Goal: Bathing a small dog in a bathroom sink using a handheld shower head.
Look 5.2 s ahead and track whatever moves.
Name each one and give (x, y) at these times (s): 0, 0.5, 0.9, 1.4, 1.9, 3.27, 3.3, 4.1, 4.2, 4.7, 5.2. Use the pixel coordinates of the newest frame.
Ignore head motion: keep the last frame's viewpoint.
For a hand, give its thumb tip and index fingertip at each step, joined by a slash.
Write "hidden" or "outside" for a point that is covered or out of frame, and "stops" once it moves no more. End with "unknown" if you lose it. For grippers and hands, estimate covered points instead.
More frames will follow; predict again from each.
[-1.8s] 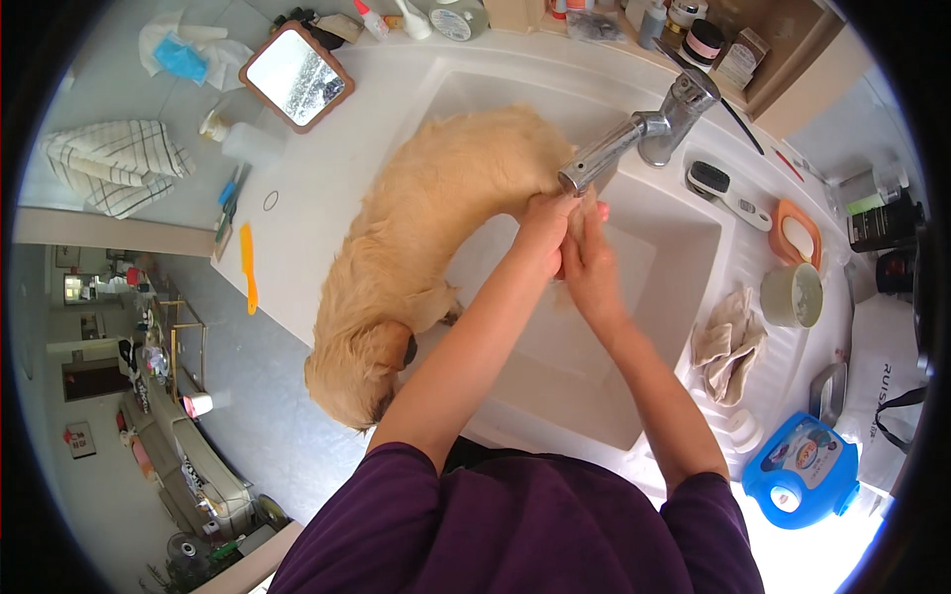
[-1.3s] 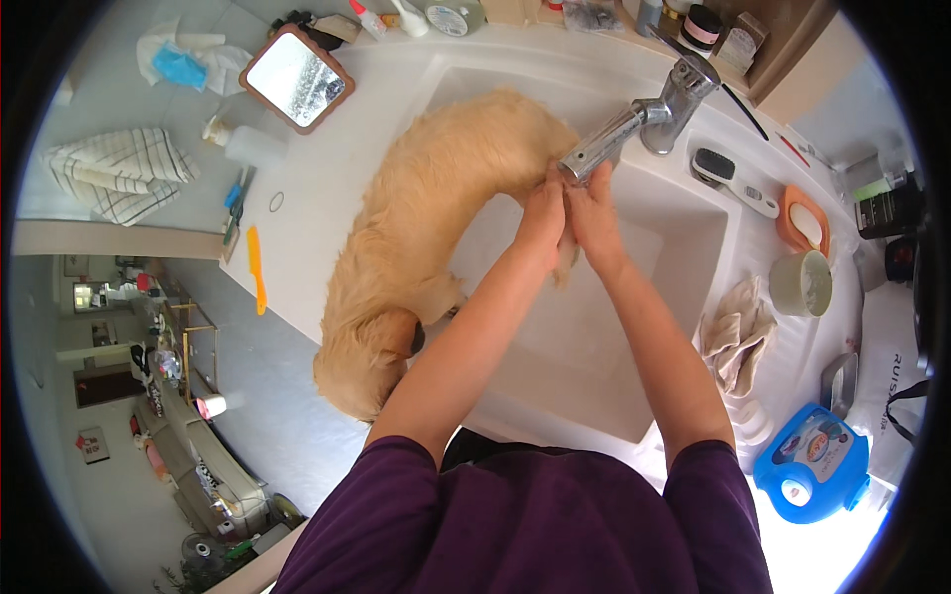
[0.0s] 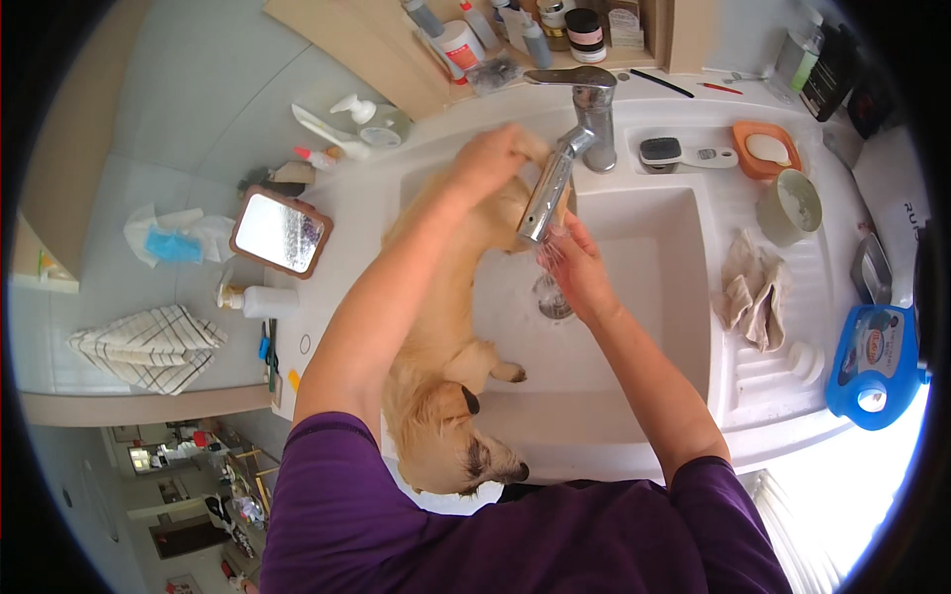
small golden dog: (443, 297) (451, 294) (448, 290) (442, 291) (437, 295) (437, 305) (440, 301) (409, 273) (406, 274) (402, 278) (412, 280)
chrome handheld shower head: (548, 192) (548, 192) (537, 195) (506, 113) (498, 130) (503, 165) (508, 167) (500, 199) (503, 198) (507, 203) (523, 207)
left hand: (520, 166)/(519, 150) (488, 107)/(498, 117) (473, 111)/(487, 124) (421, 117)/(452, 118) (460, 128)/(464, 142) (488, 178)/(479, 158) (491, 191)/(483, 167) (529, 271)/(532, 261) (529, 286)/(530, 278) (554, 257)/(552, 250) (566, 235)/(564, 215)
right hand: (555, 232)/(549, 208) (579, 243)/(570, 208) (545, 212)/(530, 184) (495, 136)/(516, 116) (490, 149)/(517, 130) (499, 184)/(504, 154) (502, 186)/(505, 154) (502, 217)/(499, 186) (505, 216)/(498, 186) (517, 222)/(503, 201) (528, 222)/(519, 200)

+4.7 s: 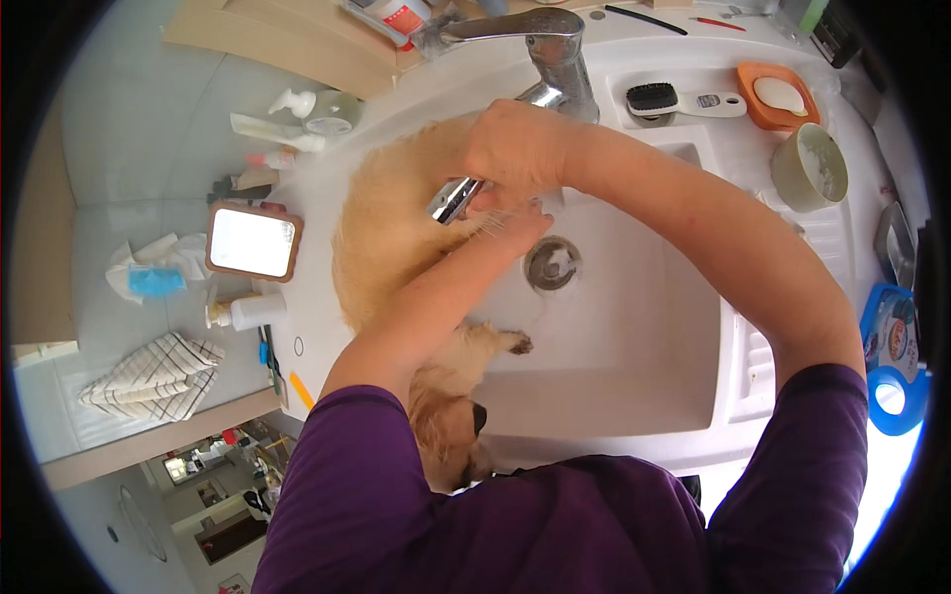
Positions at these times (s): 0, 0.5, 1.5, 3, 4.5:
small golden dog: (380, 270) (389, 274) (382, 287) (492, 296) (578, 355)
chrome handheld shower head: (468, 187) (487, 188) (466, 187) (443, 129) (481, 157)
left hand: (541, 226)/(539, 218) (550, 204)/(546, 180) (537, 221)/(539, 210) (492, 165)/(503, 178) (456, 169)/(460, 171)
right hand: (482, 207)/(463, 184) (496, 206)/(482, 181) (479, 207)/(474, 175) (428, 151)/(462, 129) (476, 180)/(507, 158)

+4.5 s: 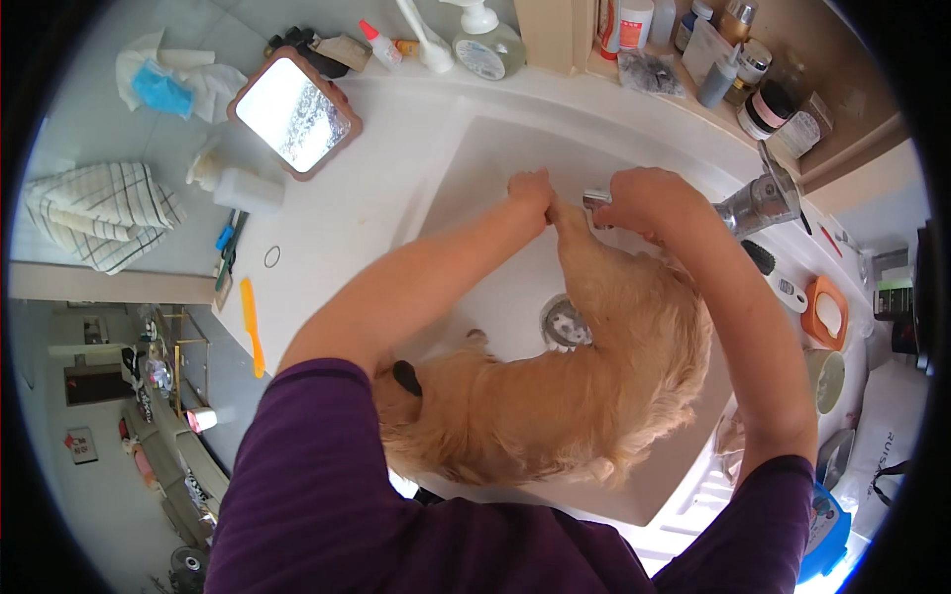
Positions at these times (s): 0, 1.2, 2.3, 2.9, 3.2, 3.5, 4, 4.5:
small golden dog: (550, 408) (544, 433) (531, 459) (526, 452) (528, 452) (518, 455) (504, 444) (534, 402)
chrome handheld shower head: (612, 202) (630, 267) (559, 302) (579, 329) (597, 350) (582, 347) (526, 257) (513, 278)
left hand: (542, 176)/(542, 180) (625, 371)/(596, 377) (644, 459)/(618, 437) (677, 426)/(654, 426) (621, 441)/(588, 431) (620, 445)/(603, 436) (418, 466)/(423, 457) (427, 347)/(458, 337)
right hand: (596, 220)/(631, 220) (610, 287)/(637, 277) (552, 329)/(572, 299) (572, 357)/(598, 346) (587, 375)/(617, 366) (563, 371)/(600, 363) (502, 275)/(540, 283) (493, 289)/(521, 293)

